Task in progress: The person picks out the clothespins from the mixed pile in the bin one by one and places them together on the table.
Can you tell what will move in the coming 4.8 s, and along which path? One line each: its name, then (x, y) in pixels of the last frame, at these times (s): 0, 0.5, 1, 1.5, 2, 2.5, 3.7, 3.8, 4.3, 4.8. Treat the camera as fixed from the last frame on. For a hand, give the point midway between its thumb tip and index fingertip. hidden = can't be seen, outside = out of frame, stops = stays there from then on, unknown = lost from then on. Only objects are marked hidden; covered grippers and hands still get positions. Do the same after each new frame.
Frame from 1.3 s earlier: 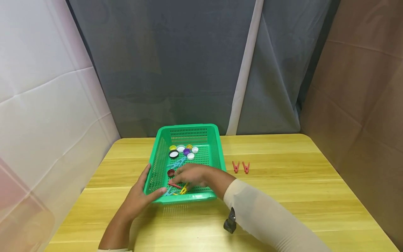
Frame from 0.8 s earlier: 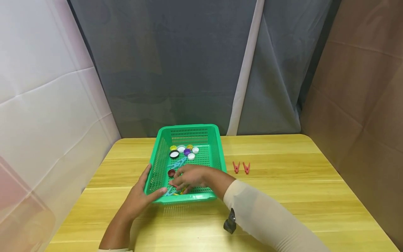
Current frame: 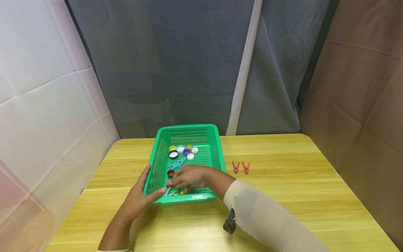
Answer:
red clothespin: (170, 184) (180, 176) (188, 172) (198, 169) (212, 165) (231, 159) (254, 164) (255, 164) stops
right hand: (161, 182) (171, 174) (176, 173) (185, 171) (198, 168) (217, 160) (241, 164) (242, 165) (242, 167) (243, 168)

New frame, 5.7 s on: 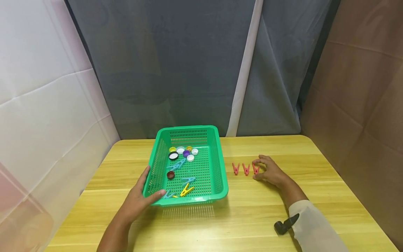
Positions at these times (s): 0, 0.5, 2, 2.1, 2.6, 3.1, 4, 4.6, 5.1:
right hand: (243, 170) (243, 170) (240, 155) (237, 151) (218, 138) (192, 149) (177, 183) (179, 189) (180, 190)

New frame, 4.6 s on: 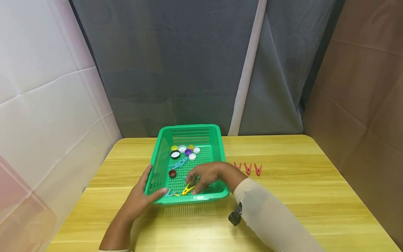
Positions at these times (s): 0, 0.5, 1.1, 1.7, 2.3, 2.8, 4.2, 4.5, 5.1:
yellow clothespin: (188, 189) (187, 189) (191, 181) (192, 178) (191, 172) (196, 167) (238, 168) (240, 171) (239, 178)
right hand: (181, 188) (182, 189) (180, 180) (181, 179) (180, 176) (184, 170) (224, 168) (227, 171) (227, 178)

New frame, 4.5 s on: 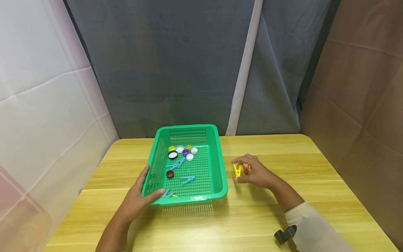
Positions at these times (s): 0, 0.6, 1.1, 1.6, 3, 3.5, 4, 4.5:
yellow clothespin: (237, 171) (237, 178) stops
right hand: (224, 171) (225, 178) (225, 178) (225, 181) (227, 181) (227, 171) (209, 153) (181, 162)

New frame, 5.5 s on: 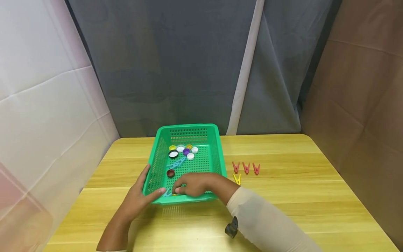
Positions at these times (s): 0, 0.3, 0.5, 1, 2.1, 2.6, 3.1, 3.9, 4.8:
yellow clothespin: (174, 195) hidden hidden hidden (174, 195) (178, 192) (181, 185) (180, 180) (189, 175)
right hand: (167, 193) (166, 193) (166, 194) (163, 194) (161, 189) (163, 188) (166, 191) (169, 183) (176, 178)

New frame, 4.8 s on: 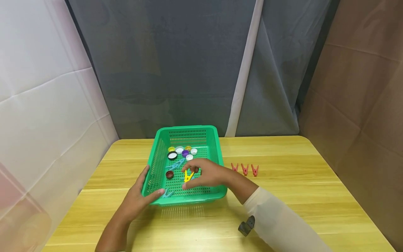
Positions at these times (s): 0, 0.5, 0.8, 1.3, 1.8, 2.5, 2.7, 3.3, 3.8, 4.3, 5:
yellow clothespin: (188, 176) (199, 176) (209, 173) (229, 175) (244, 175) (248, 177) (248, 178) (247, 181) stops
right hand: (175, 179) (186, 179) (196, 176) (215, 176) (229, 176) (235, 178) (235, 179) (233, 182) (233, 181) (236, 182) (238, 184)

